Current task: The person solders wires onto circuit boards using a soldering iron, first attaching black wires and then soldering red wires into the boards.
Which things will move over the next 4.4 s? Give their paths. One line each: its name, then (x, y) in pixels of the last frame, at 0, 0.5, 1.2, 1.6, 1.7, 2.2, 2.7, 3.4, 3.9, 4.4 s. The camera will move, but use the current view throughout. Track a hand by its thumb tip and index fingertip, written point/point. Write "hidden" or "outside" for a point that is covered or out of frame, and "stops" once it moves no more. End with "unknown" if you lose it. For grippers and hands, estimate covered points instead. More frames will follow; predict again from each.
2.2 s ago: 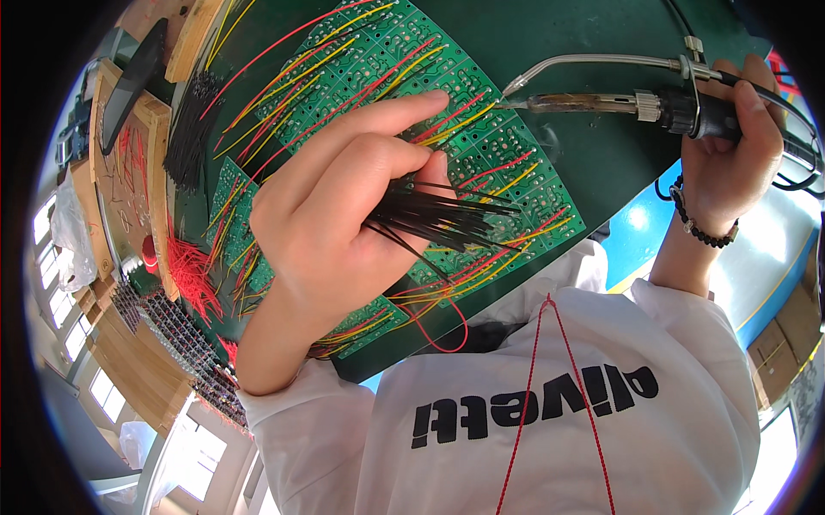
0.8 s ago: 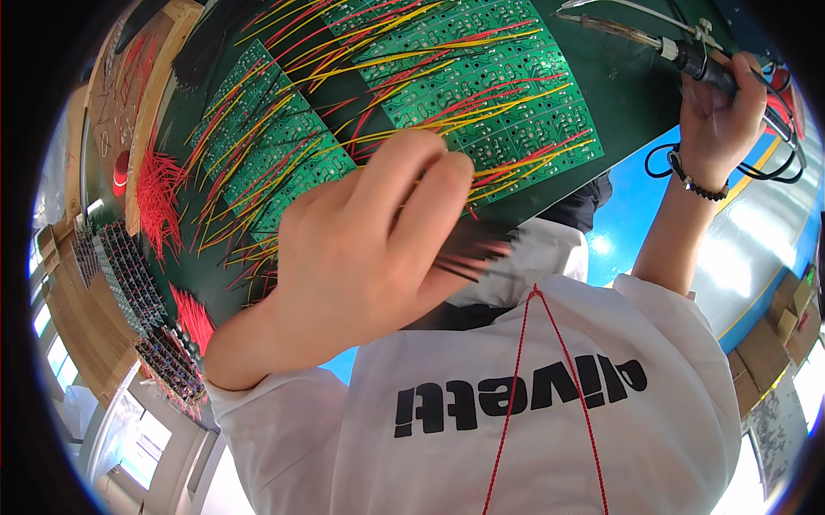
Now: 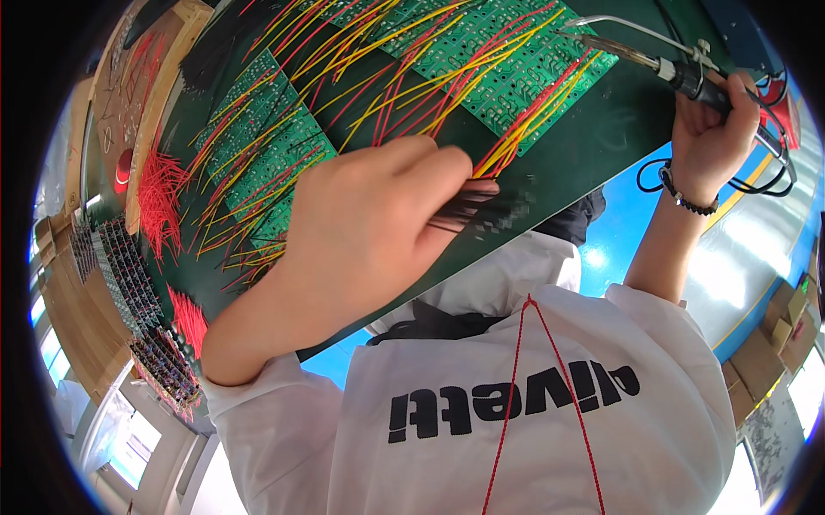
soldering iron with solder feed tube: (687, 80) (690, 75) (673, 59) (670, 62) (674, 68) (680, 112) (661, 115) (655, 126) (647, 120) (640, 117)
bundle of black wires: (470, 210) (411, 166) (487, 147) (489, 222) (473, 213) (428, 200) (446, 215) (450, 204) stops
left hand: (465, 202)/(458, 161) (416, 131)/(422, 112) (426, 133)/(442, 103) (446, 190)/(454, 156) (445, 186)/(448, 140) (441, 140)/(414, 119) (422, 147)/(408, 149) (425, 144)/(413, 140) stops
right hand: (736, 80)/(728, 107) (740, 58)/(731, 79) (716, 35)/(712, 72) (716, 40)/(700, 45) (720, 52)/(692, 31) (736, 86)/(696, 53) (700, 80)/(699, 97) (684, 84)/(697, 112) (678, 82)/(698, 112) (673, 77)/(694, 104)

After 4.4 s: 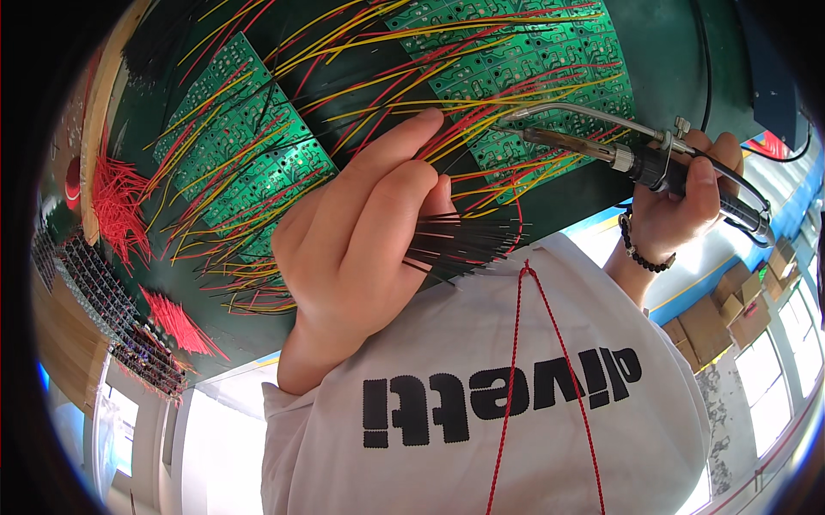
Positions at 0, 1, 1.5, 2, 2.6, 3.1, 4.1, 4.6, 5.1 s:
soldering iron with solder feed tube: (647, 166) (661, 172) (688, 153) (690, 150) (701, 159) (678, 169) (661, 155) (670, 156) (668, 158)
bundle of black wires: (458, 245) (294, 273) (165, 363) (308, 346) (428, 225) (458, 204) (475, 196) (474, 194) (424, 173)
left hand: (436, 169)/(420, 167) (357, 190)/(365, 160) (179, 281)/(186, 230) (384, 208)/(335, 190) (455, 143)/(449, 135) (463, 142)/(456, 142) (467, 141)/(462, 134) (462, 139)/(456, 143) (432, 150)/(446, 125)
right hand: (697, 153)/(703, 170) (717, 175)/(704, 158) (740, 165)/(729, 173) (746, 164)/(730, 172) (747, 168)/(732, 159) (710, 160)/(719, 149) (713, 142)/(710, 155) (692, 142)/(707, 145) (716, 152)/(713, 163)

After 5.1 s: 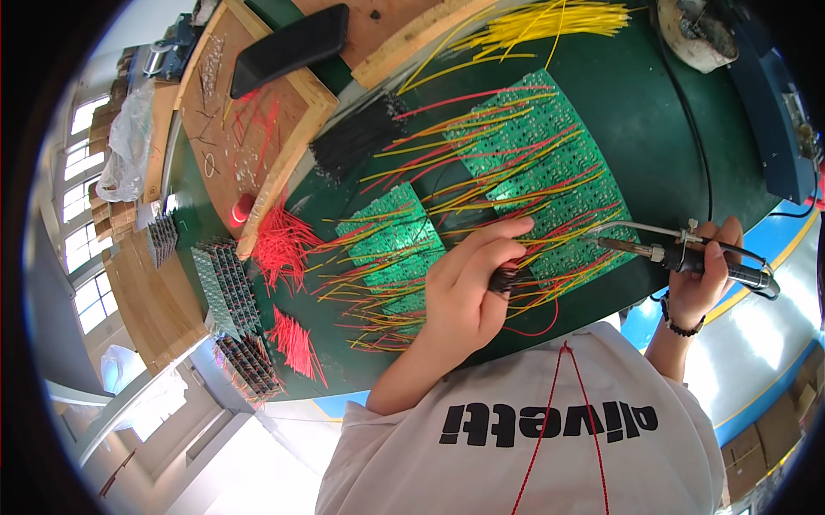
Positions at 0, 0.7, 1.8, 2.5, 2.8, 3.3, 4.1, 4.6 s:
soldering iron with solder feed tube: (675, 256) (682, 257) (684, 248) (681, 243) (703, 237) (718, 235) (702, 239) (706, 239)
bundle of black wires: (504, 277) (454, 298) (557, 286) (555, 283) (551, 277) (409, 251) (572, 261) (580, 261)
left hand: (509, 265)/(516, 252) (495, 266)/(480, 261) (557, 244)/(554, 240) (554, 243)/(551, 242) (555, 243)/(552, 239) (416, 246)/(431, 216) (571, 231)/(572, 224) (573, 227)/(569, 225)
right hand: (711, 241)/(715, 250) (717, 239)/(721, 251) (718, 226)/(722, 245) (722, 225)/(724, 234) (740, 223)/(736, 241) (755, 229)/(751, 238) (740, 230)/(739, 245) (743, 234)/(740, 241)

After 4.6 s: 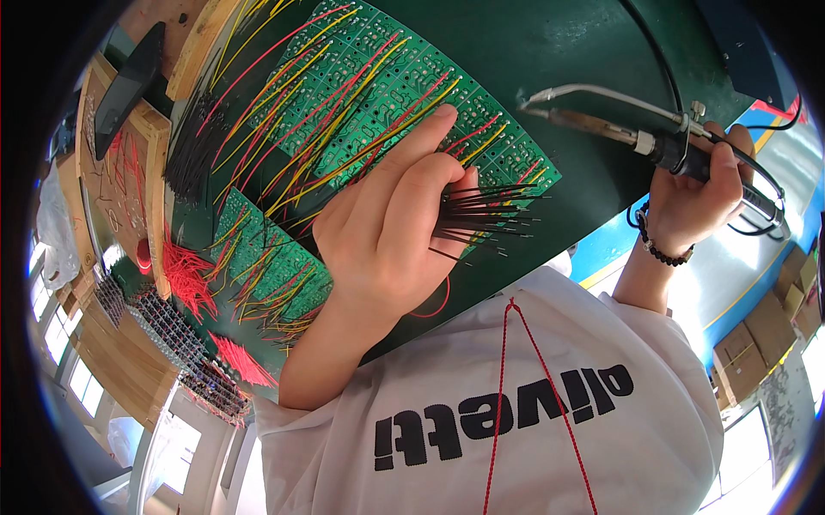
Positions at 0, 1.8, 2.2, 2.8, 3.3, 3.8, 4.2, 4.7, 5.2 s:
soldering iron with solder feed tube: (666, 151) (694, 189) (638, 237) (615, 249) (602, 242) (639, 246) (657, 234) (666, 225) (655, 224)
bundle of black wires: (470, 214) (476, 385) (442, 335) (432, 331) (434, 329) (433, 328) (403, 347) (258, 426) (363, 373)
left hand: (454, 167)/(441, 168) (459, 343)/(467, 336) (441, 279)/(424, 274) (419, 274)/(409, 278) (420, 271)/(408, 277) (422, 270)/(407, 278) (400, 288)/(392, 282) (254, 427)/(262, 402) (373, 312)/(382, 304)
right hand: (723, 143)/(717, 152) (750, 206)/(736, 178) (679, 231)/(683, 225) (659, 242)/(665, 236) (643, 226)/(656, 237) (685, 226)/(681, 235) (708, 218)/(696, 219) (716, 213)/(704, 216) (707, 210)/(699, 219)

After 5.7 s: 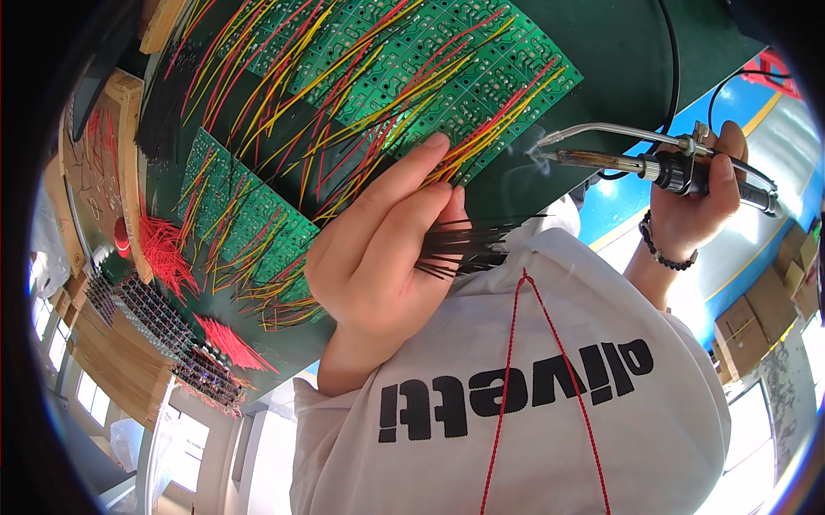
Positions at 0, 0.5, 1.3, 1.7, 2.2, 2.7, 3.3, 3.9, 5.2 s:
soldering iron with solder feed tube: (670, 171) (656, 163) (693, 176) (690, 182) (651, 157) (662, 154) (689, 147) (690, 144) (676, 143)
bundle of black wires: (454, 246) (457, 241) (458, 239) (460, 238) (459, 236) (461, 234) (193, 351) (404, 265) (506, 205)
left hand: (458, 181)/(438, 184) (443, 196)/(439, 188) (442, 194)/(436, 191) (440, 193)/(434, 190) (453, 183)/(434, 196) (442, 191)/(433, 189) (238, 314)/(250, 251) (440, 197)/(419, 171) (491, 141)/(471, 141)
right hand: (728, 170)/(717, 151) (704, 142)/(712, 166) (749, 170)/(728, 154) (737, 170)/(726, 170) (698, 134)/(705, 160) (714, 132)/(712, 154) (741, 133)/(728, 148) (740, 131)/(731, 149) (725, 123)/(720, 142)

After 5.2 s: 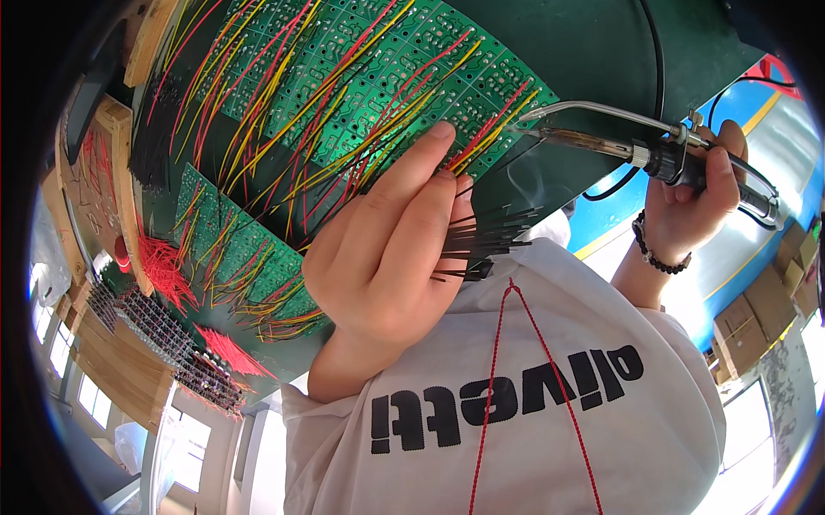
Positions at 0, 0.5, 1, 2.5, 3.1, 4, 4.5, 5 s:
soldering iron with solder feed tube: (663, 161) (657, 164) (656, 163) (680, 153) (683, 138) (683, 150) (708, 147) (682, 160)
bundle of black wires: (477, 239) (471, 238) (470, 240) (456, 240) (168, 373) (473, 232) (495, 231) (496, 229)
left hand: (462, 174)/(441, 176) (465, 169)/(438, 181) (466, 166)/(438, 179) (439, 184)/(425, 179) (167, 358)/(190, 309) (469, 157)/(446, 166) (469, 161)/(453, 178) (467, 165)/(451, 182)
right hand: (717, 140)/(711, 159) (708, 145)/(703, 158) (706, 142)/(702, 156) (736, 141)/(723, 159) (736, 140)/(729, 156) (740, 146)/(730, 162) (750, 152)/(735, 176) (739, 146)/(730, 170)

